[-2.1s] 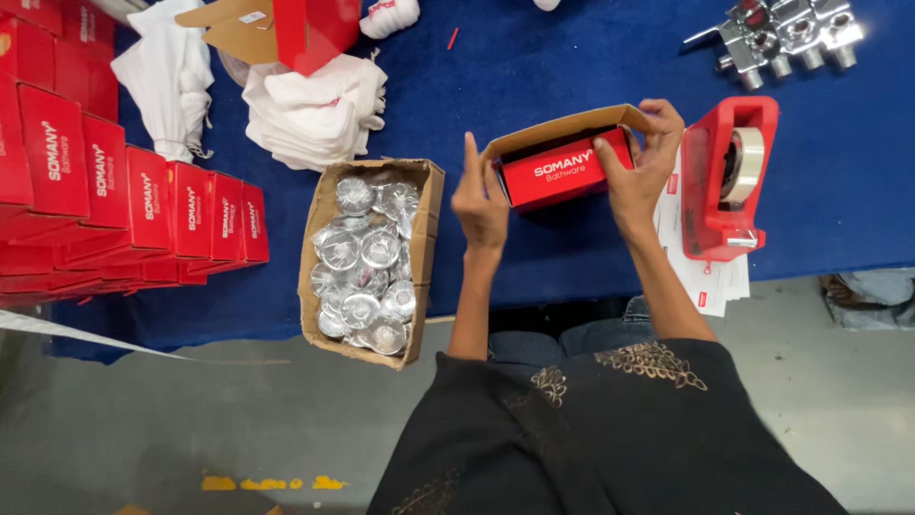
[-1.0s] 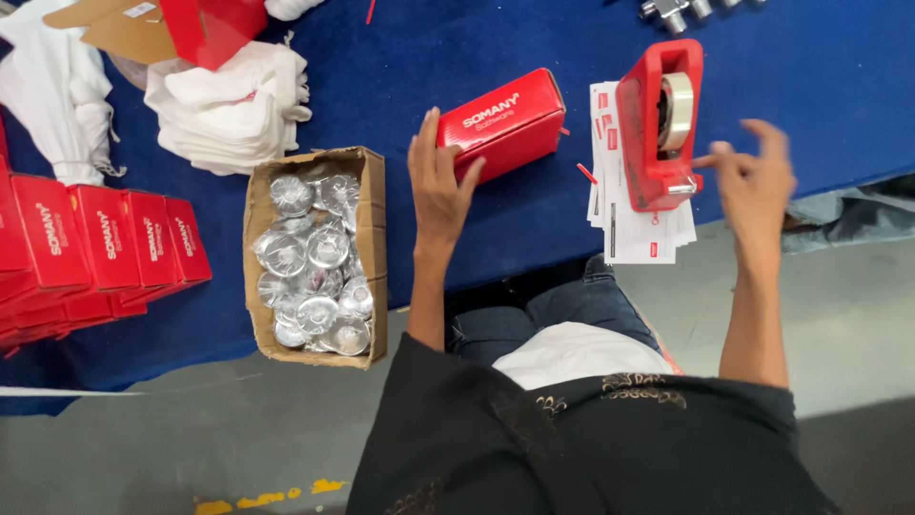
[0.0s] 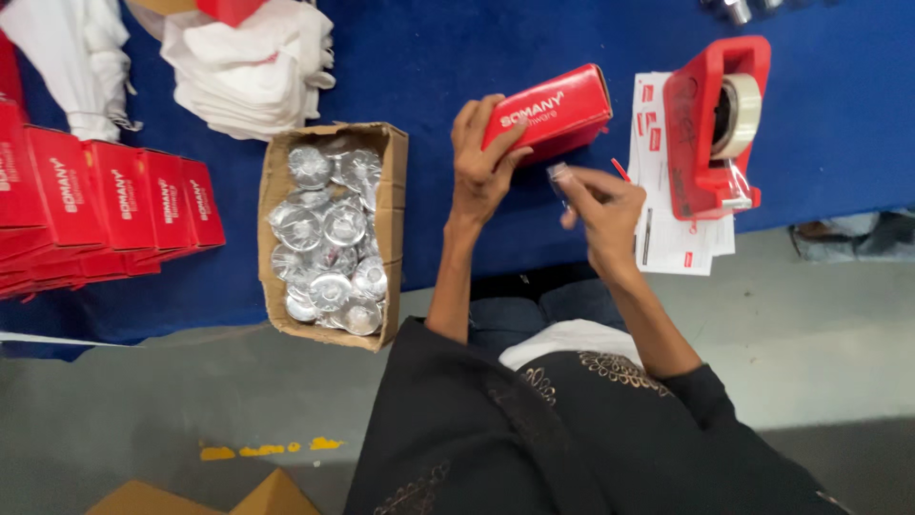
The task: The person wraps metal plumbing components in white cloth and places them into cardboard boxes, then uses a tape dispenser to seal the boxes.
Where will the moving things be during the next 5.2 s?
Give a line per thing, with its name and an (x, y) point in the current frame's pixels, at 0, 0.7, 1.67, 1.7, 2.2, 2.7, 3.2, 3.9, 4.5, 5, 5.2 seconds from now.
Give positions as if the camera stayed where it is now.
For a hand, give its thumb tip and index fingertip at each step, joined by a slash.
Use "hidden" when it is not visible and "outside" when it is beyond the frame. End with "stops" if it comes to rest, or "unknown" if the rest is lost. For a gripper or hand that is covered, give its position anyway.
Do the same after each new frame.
closed red Somany box: (546, 117) (543, 117) (410, 200) (381, 202) (243, 205) (228, 203) (220, 216) (230, 211) stops
cardboard tray of chrome flanges: (332, 233) (332, 233) (332, 233) (332, 233) (332, 233) (362, 234) (387, 232) (374, 185) (418, 145) (491, 7) (485, 14)
red box with open brown lid: (229, 9) (229, 9) (229, 9) (229, 9) (229, 9) (229, 9) (229, 9) outside outside (412, 258) (417, 240)
strip of clear tape: (559, 179) (543, 146) hidden hidden hidden hidden hidden hidden hidden hidden hidden
left hand: (526, 153)/(519, 125) (516, 146)/(528, 114) (402, 254)/(333, 213) (377, 263)/(301, 224) (255, 244)/(202, 239) (318, 282)/(323, 284) (278, 222)/(219, 248) outside (255, 39)/outside (361, 310)/(369, 272) (389, 272)/(370, 244)
right hand: (564, 183)/(562, 177) (542, 148)/(617, 98) (559, 178)/(567, 144) (559, 178)/(563, 147) (550, 186)/(543, 176) (414, 293)/(432, 243) (475, 237)/(474, 203) (507, 251)/(509, 197) (506, 232)/(514, 217) (535, 114)/(565, 110) (533, 100)/(565, 92)

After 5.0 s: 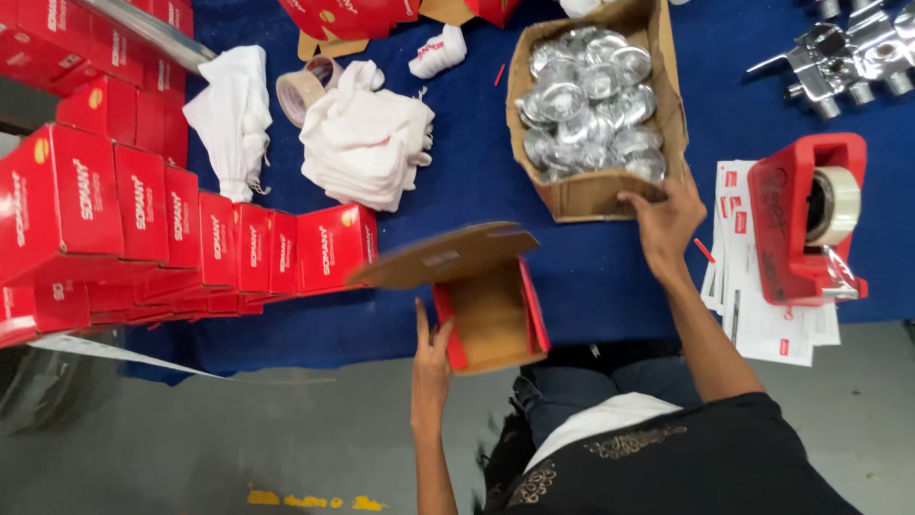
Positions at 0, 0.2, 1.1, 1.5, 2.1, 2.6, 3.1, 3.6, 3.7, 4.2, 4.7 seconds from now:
cardboard tray of chrome flanges: (596, 107) (589, 109) (599, 138) stops
red box with open brown lid: (486, 312) (495, 296) (518, 289) (518, 289) (518, 289) (518, 289) (518, 289) (518, 289) (518, 289) (513, 288) (589, 340)
white printed leaflet: (761, 300) (761, 300) (759, 315) (717, 389) (648, 324) (652, 355) (682, 357) (630, 364) (635, 358) (499, 269) (589, 322)
left hand: (437, 357)/(448, 321) (469, 323)/(454, 295) (587, 349)/(601, 327) (653, 393)/(660, 384) (626, 358)/(626, 322) (624, 345)/(626, 331) (631, 367)/(636, 353) (602, 363)/(596, 332) (598, 374)/(600, 331) (506, 307)/(503, 285) (609, 389)/(604, 335)
right hand: (622, 193)/(650, 192) (619, 181)/(651, 177) (769, 355)/(772, 342) (758, 419)/(745, 404) (659, 355)/(652, 348) (672, 347)/(659, 322) (677, 375)/(648, 361) (622, 411)/(596, 366) (605, 375)/(600, 332) (557, 318)/(544, 307) (636, 370)/(616, 346)

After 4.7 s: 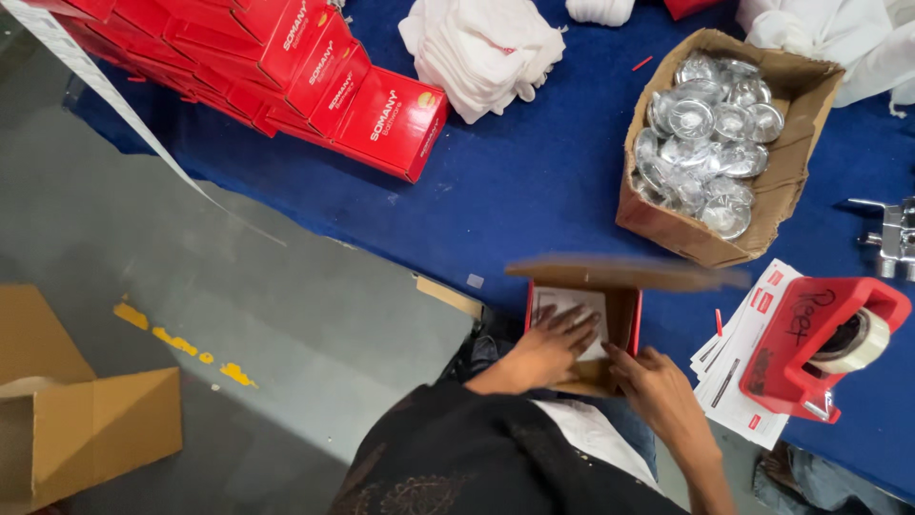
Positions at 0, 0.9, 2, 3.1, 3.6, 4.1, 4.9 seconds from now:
red box with open brown lid: (586, 329) (629, 327) (652, 292) (645, 326) (647, 305) (645, 306) (639, 324)
white printed leaflet: (568, 318) (604, 315) (597, 313) stops
small cloth-wrapped part: (600, 9) hidden outside (671, 289) (646, 276) stops
stack of folded white pouches: (483, 51) (483, 51) (483, 51) (483, 51) (483, 51) (487, 32) (525, 96)
left hand: (570, 380)/(593, 332) (572, 313)/(583, 308) (607, 44)/outside (670, 305)/(662, 276) (629, 239)/(634, 228) (523, 72)/(523, 27) (477, 37)/(455, 10)
right hand: (617, 373)/(610, 345) (627, 343)/(628, 331) (628, 322)/(626, 309) (611, 348)/(630, 341) (609, 338)/(626, 319) (618, 329)/(630, 330) (629, 340)/(637, 344)

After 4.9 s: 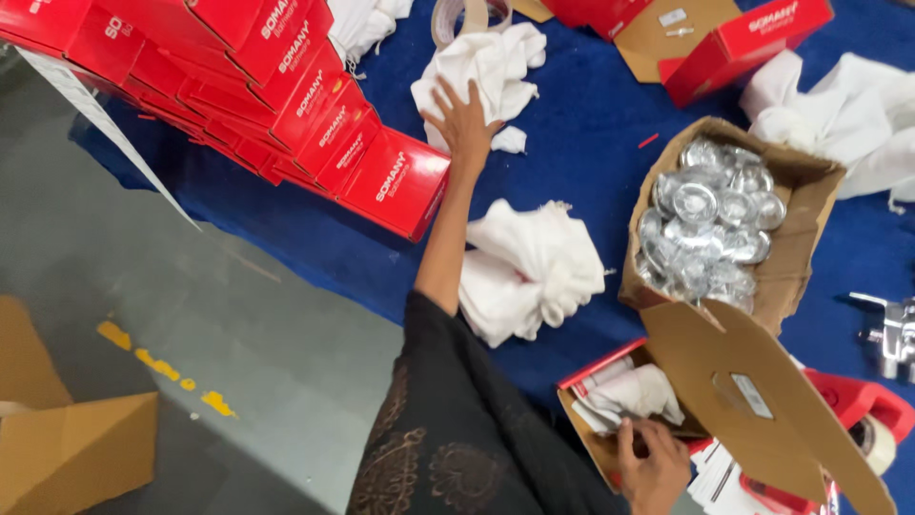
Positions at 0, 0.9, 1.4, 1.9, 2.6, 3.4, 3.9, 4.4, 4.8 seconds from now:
red box with open brown lid: (636, 408) (627, 398) (620, 390) (618, 385) (622, 391) (605, 346) stops
loose crumpled white cloth: (482, 74) (563, 243) (530, 81) (429, 26) (483, 68) stops
white drawstring pouch with red logo: hidden hidden hidden hidden hidden hidden hidden (538, 144) (575, 124)
left hand: (493, 112)/(474, 87) (530, 297)/(519, 270) (495, 126)/(483, 112) (470, 87)/(466, 47) (558, 369)/(574, 326) (498, 172)/(496, 164) (416, 100)/(410, 91) (516, 149)/(490, 123) (520, 75)/(528, 73)
right hand: (626, 421)/(634, 426) (627, 415)/(633, 420) (614, 407)/(620, 412) (613, 407)/(622, 406) (640, 430)/(666, 418) outside outside outside outside

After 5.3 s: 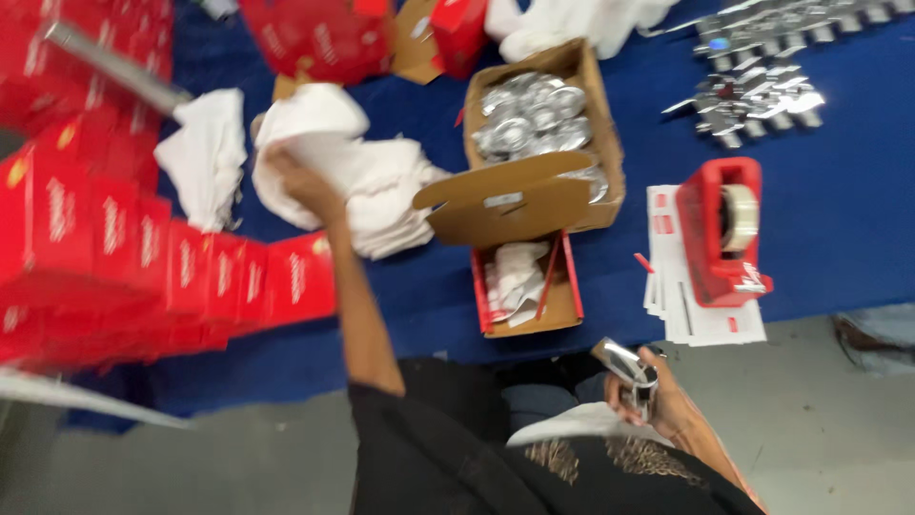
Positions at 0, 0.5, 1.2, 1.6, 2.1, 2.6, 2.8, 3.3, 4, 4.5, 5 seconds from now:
chrome tap: (632, 376) (582, 395) (690, 379) (659, 400) (603, 377) (626, 416) (620, 427) hidden hidden (587, 280) hidden
white drawstring pouch with red logo: (317, 122) (559, 352) (599, 344) (579, 371) (608, 332) (572, 344) (630, 364) (617, 354) (604, 328) (588, 292) (592, 278)
left hand: (315, 145)/(306, 145) (565, 343)/(554, 326) (556, 367)/(563, 351) (557, 358)/(543, 355) (544, 361)/(543, 355) (553, 350)/(553, 333) (598, 377)/(605, 340) (627, 404)/(655, 375) (586, 373)/(605, 352) (544, 285)/(546, 291) (529, 261)/(544, 269)
right hand: (646, 345)/(615, 402) (585, 361)/(552, 358) (674, 355)/(671, 374) (668, 374)/(644, 355) (619, 362)/(597, 354) (647, 394)/(624, 406) (661, 435)/(614, 385) (637, 376)/(628, 361) (616, 335)/(620, 316) (599, 296)/(611, 274) (652, 270)/(655, 259)

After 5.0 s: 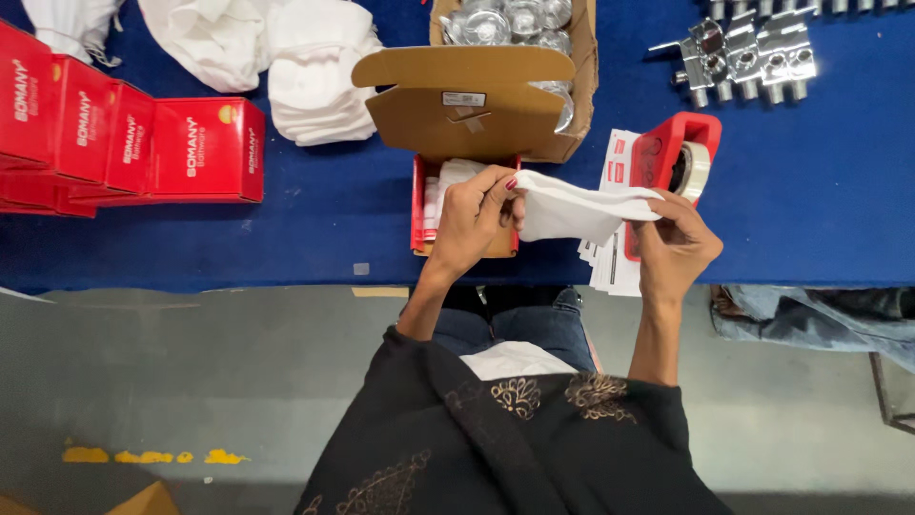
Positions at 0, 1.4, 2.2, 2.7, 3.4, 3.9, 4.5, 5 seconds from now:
white drawstring pouch with red logo: (575, 209) (568, 266) (541, 319) (534, 258) (501, 201) (491, 214) stops
left hand: (513, 178)/(526, 191) (564, 220)/(578, 227) (533, 289)/(518, 277) (533, 311)/(523, 285) (473, 223)/(472, 211) (463, 203)/(455, 202) (433, 209)/(433, 192) (448, 201)/(433, 179)
right hand: (635, 209)/(643, 197) (676, 234)/(665, 261) (596, 203)/(590, 230) (579, 272)/(566, 286) (494, 224)/(493, 215) (487, 229)/(485, 211) (584, 109)/(581, 97) (535, 87)/(539, 69)

